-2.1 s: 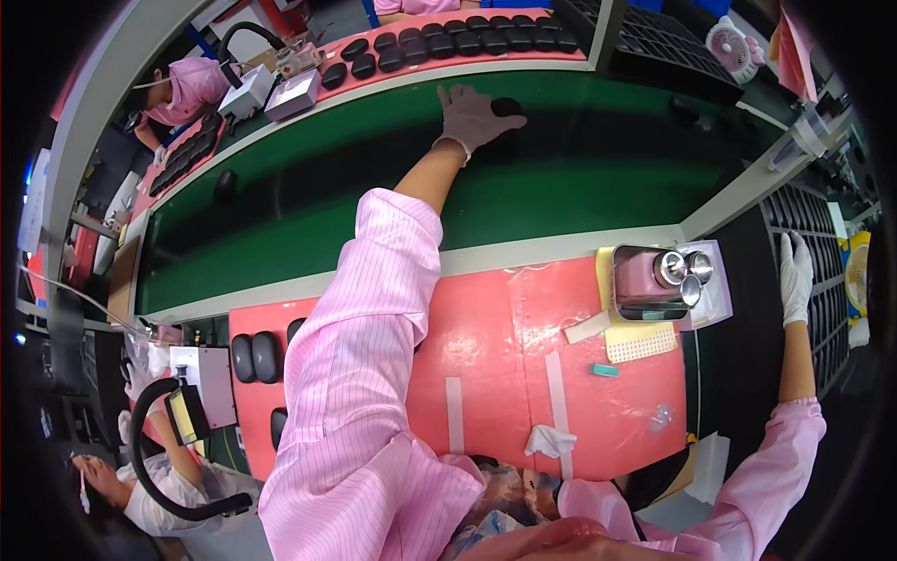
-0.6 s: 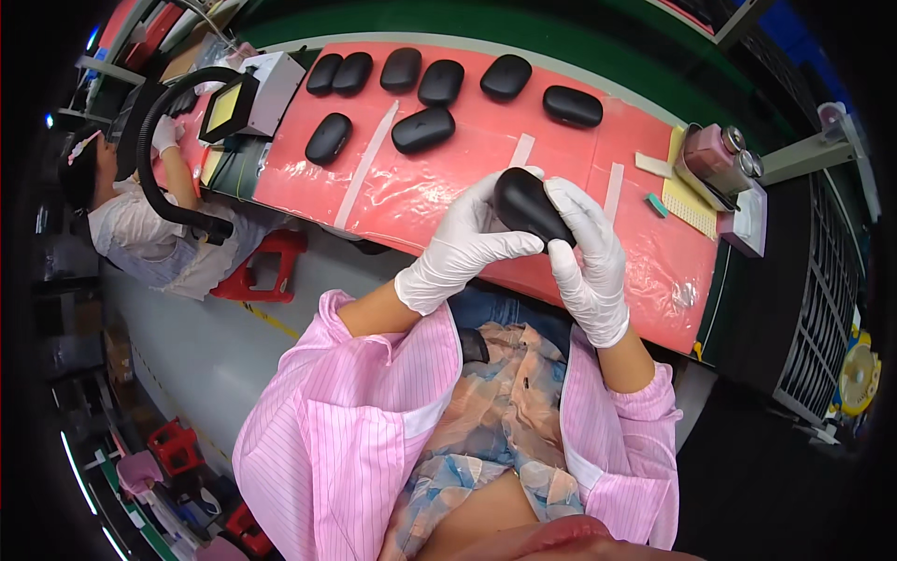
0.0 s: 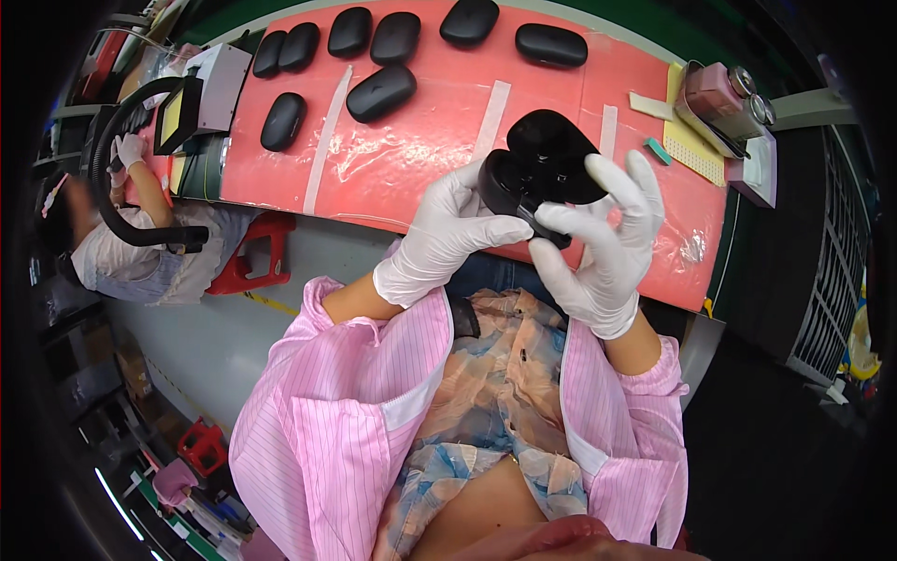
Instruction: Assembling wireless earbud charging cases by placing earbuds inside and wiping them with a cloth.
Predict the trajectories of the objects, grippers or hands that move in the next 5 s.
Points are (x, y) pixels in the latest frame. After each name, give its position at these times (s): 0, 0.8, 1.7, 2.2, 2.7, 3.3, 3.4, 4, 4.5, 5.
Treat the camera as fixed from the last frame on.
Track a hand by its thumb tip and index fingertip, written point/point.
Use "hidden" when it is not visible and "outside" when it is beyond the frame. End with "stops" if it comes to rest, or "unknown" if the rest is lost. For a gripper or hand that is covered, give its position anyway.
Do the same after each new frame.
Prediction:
black earbud charging case: (533, 182) (465, 208) (250, 237) (282, 230) (426, 162) (478, 181) (487, 190) (499, 188) (503, 200) (513, 172)
small white wiping cloth: (600, 208) (600, 208) (566, 165) (527, 167) (525, 154) (538, 86) (476, 114) (598, 147) (546, 156) (518, 176)
left hand: (530, 236)/(529, 169) (351, 158)/(515, 148) (233, 225)/(231, 226) (212, 245)/(288, 171) (361, 128)/(477, 85) (409, 107)/(510, 131) (411, 108)/(510, 132) (486, 154)/(523, 149) (480, 164)/(517, 170) (509, 198)/(496, 111)
right hand: (555, 227)/(569, 199) (674, 244)/(680, 220) (585, 180)/(571, 155) (551, 179)/(534, 165) (566, 171)/(527, 151) (557, 121)/(531, 90) (534, 132)/(496, 112) (589, 168)/(583, 145) (559, 184)/(543, 152) (540, 194)/(522, 155)

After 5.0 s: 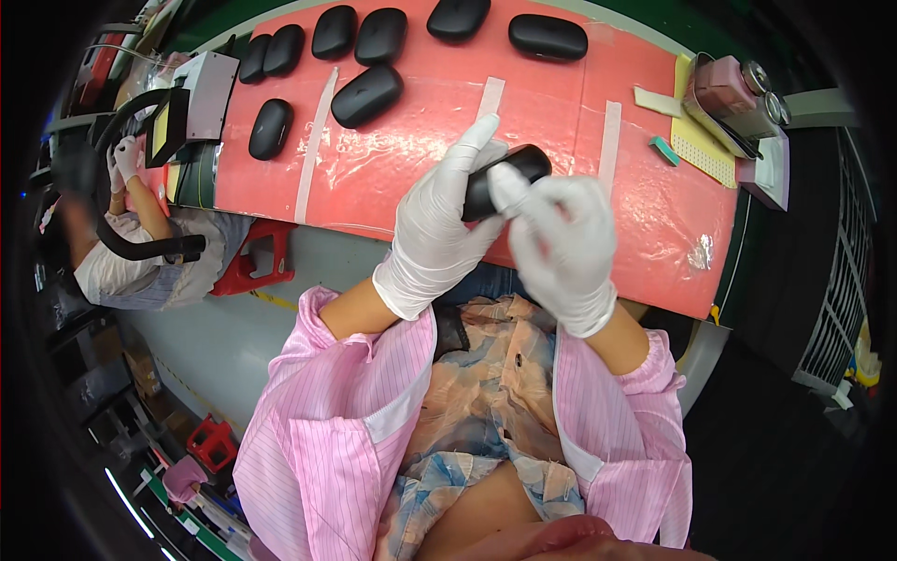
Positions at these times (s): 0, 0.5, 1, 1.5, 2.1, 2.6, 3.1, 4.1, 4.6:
black earbud charging case: (505, 181) (502, 188) (493, 207) (494, 202) (481, 166) (465, 195) (472, 196) (456, 172) (712, 187)
small white wiping cloth: (507, 188) (487, 226) (545, 182) (496, 176) (478, 236) (458, 195) (451, 264) (556, 175) (558, 175)
left hand: (502, 206)/(483, 116) (507, 211)/(475, 111) (510, 219)/(475, 124) (446, 149)/(509, 161) (427, 139)/(482, 131) (403, 134)/(520, 138) (422, 135)/(550, 150) (419, 131)/(483, 102) (531, 62)/outside
right hand: (534, 204)/(512, 164) (520, 232)/(493, 209) (557, 198)/(538, 165) (539, 200)/(503, 179) (504, 246)/(475, 235) (510, 206)/(469, 189) (493, 263)/(461, 250) (570, 215)/(576, 166) (718, 196)/(730, 178)

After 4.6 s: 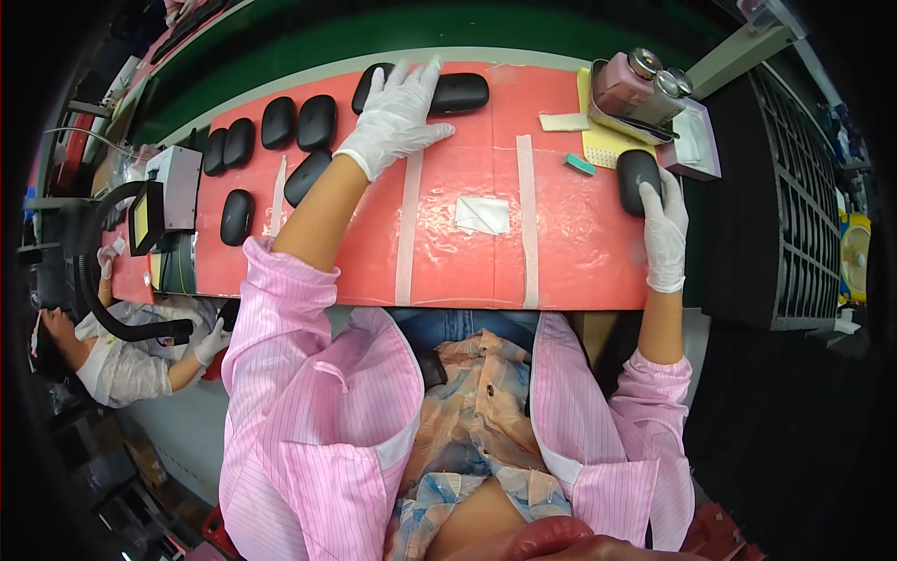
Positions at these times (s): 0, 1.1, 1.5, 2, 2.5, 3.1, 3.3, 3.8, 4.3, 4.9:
black earbud charging case: (454, 93) (465, 236) (483, 234) (474, 281) (340, 316) (236, 304) (236, 322) (255, 351) (262, 331) (374, 235)
small white wiping cloth: (482, 215) (482, 215) (482, 215) (482, 215) (450, 207) (465, 211) (458, 204) (552, 116) (641, 55) (428, 252)
left hand: (447, 118)/(438, 58) (470, 293)/(457, 210) (476, 293)/(471, 218) (420, 251)/(481, 231) (249, 328)/(355, 263) (200, 315)/(213, 297) (204, 318)/(208, 311) (205, 373)/(242, 309) (198, 419)/(243, 243) (291, 231)/(381, 164)
right hand: (646, 188)/(655, 168) (497, 285)/(494, 257) (656, 243)/(662, 239) (611, 246)/(610, 220) (460, 217)/(464, 195) (488, 215)/(469, 197) (485, 211)/(469, 194) (569, 128)/(562, 114) (654, 60)/(652, 50) (471, 245)/(425, 242)

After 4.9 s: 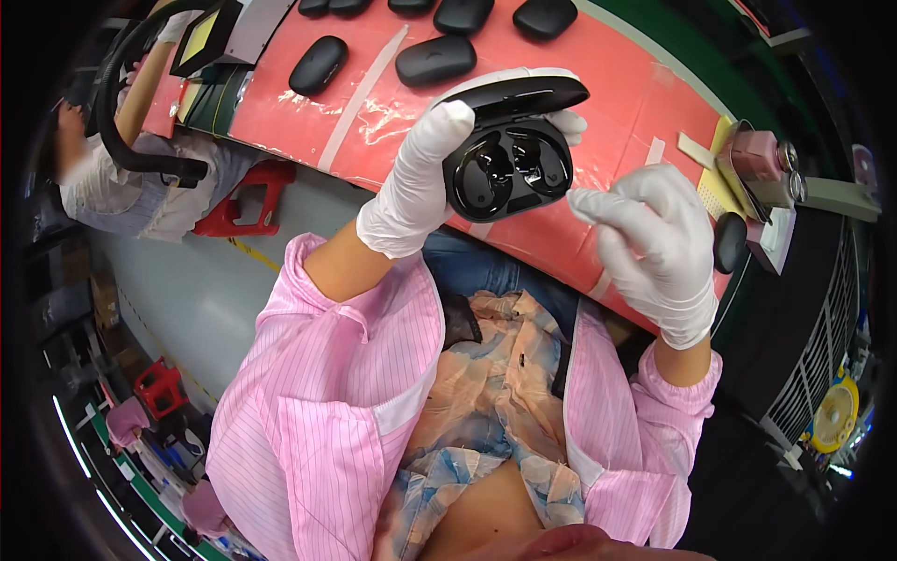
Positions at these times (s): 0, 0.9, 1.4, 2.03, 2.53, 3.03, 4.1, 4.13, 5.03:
black earbud charging case: (510, 151) (545, 175) (538, 195) (543, 184) (559, 184) (569, 195) (575, 210) (574, 210) (568, 181)
small white wiping cloth: (582, 205) (544, 211) (534, 197) (674, 182) (550, 197) (632, 184) (607, 178) (606, 178) (542, 256)
left hand: (460, 95)/(563, 86) (525, 107)/(597, 123) (529, 120)/(575, 150) (490, 81)/(571, 133) (545, 149)/(572, 163) (571, 214)/(585, 147) (566, 220)/(591, 134) (567, 219)/(590, 134) (527, 115)/(581, 138)
right hand: (603, 217)/(574, 191) (598, 221)/(570, 197) (576, 213)/(546, 197) (675, 194)/(671, 171) (590, 215)/(581, 185) (636, 199)/(628, 171) (613, 212)/(606, 175) (613, 210)/(601, 175) (556, 267)/(542, 260)

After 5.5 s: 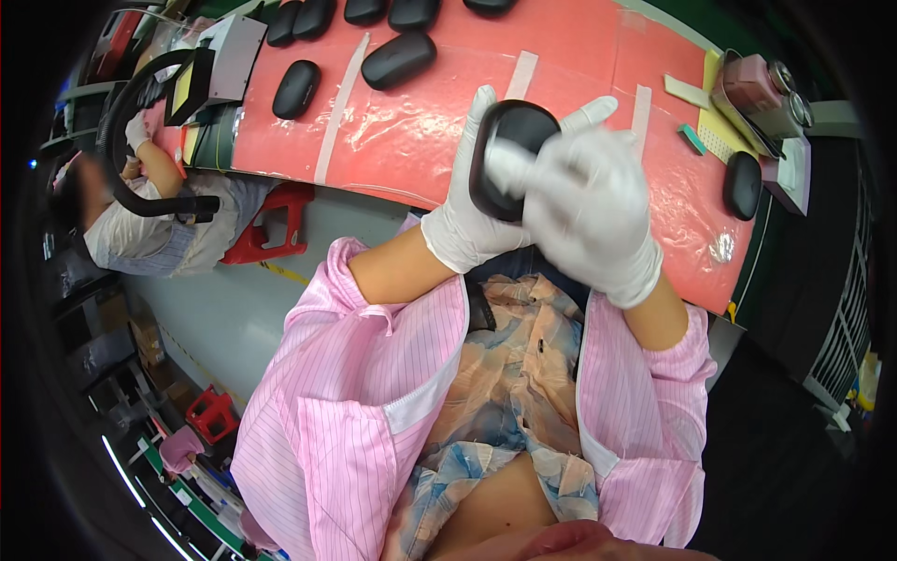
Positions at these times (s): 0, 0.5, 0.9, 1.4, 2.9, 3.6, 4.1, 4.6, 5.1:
black earbud charging case: (513, 160) (545, 153) (736, 210) (711, 188) hidden hidden hidden hidden hidden
black earbud charging case: (489, 3) (489, 3) (489, 3) (522, 81) (741, 129) (606, 180) (541, 188) (335, 246) (270, 188)
small white wiping cloth: (507, 165) (624, 191) (629, 202) (629, 202) (629, 202) hidden hidden (609, 181) (595, 180)
left hand: (478, 84)/(591, 106) (520, 102)/(568, 99) outside (555, 78)/outside (749, 156)/(733, 108) (590, 254)/(596, 141) (525, 255)/(536, 138) (281, 223)/(359, 194) (242, 180)/(264, 172)
right hand: (558, 187)/(520, 156) (596, 232)/(632, 170) (745, 227)/(744, 198) (712, 192)/(723, 187) unknown

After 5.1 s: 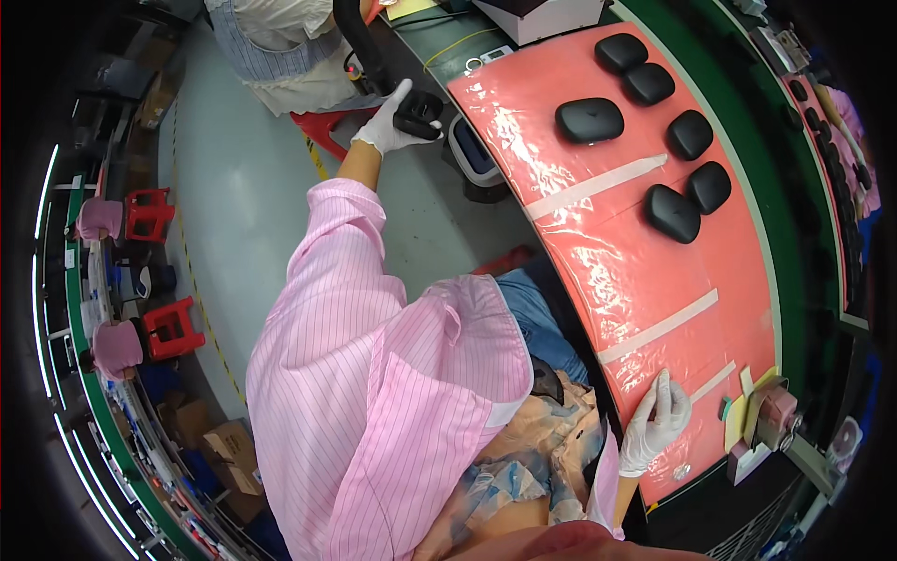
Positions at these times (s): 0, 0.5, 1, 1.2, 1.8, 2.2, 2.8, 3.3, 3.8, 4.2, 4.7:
black earbud charging case: (418, 115) (574, 252) (669, 335) (671, 342) (673, 348) (655, 348) (665, 371) (663, 351) (662, 363) (672, 358) (678, 377)
small white wiping cloth: (663, 381) (688, 345) (644, 355) (683, 358) (708, 361) (727, 341) (717, 376) (656, 356) (693, 371) (672, 361) (647, 377)
left hand: (407, 83)/(427, 97) (533, 189)/(609, 203) (693, 287)/(711, 297) (695, 297)/(716, 314) (698, 299)/(718, 323) (683, 272)/(688, 333) (703, 288)/(703, 349) (677, 330)/(679, 343) (664, 378)/(684, 338) (649, 364)/(705, 328) (658, 378)/(722, 339)
right hand: (658, 390)/(666, 372) (680, 357)/(686, 341) (655, 378)/(661, 363) (675, 375)/(689, 362) (687, 379)/(702, 368) (704, 361)/(724, 346) (704, 387)/(713, 372) (658, 384)/(666, 366) (692, 383)/(696, 357) (664, 381)/(685, 363) (659, 401)/(680, 378)

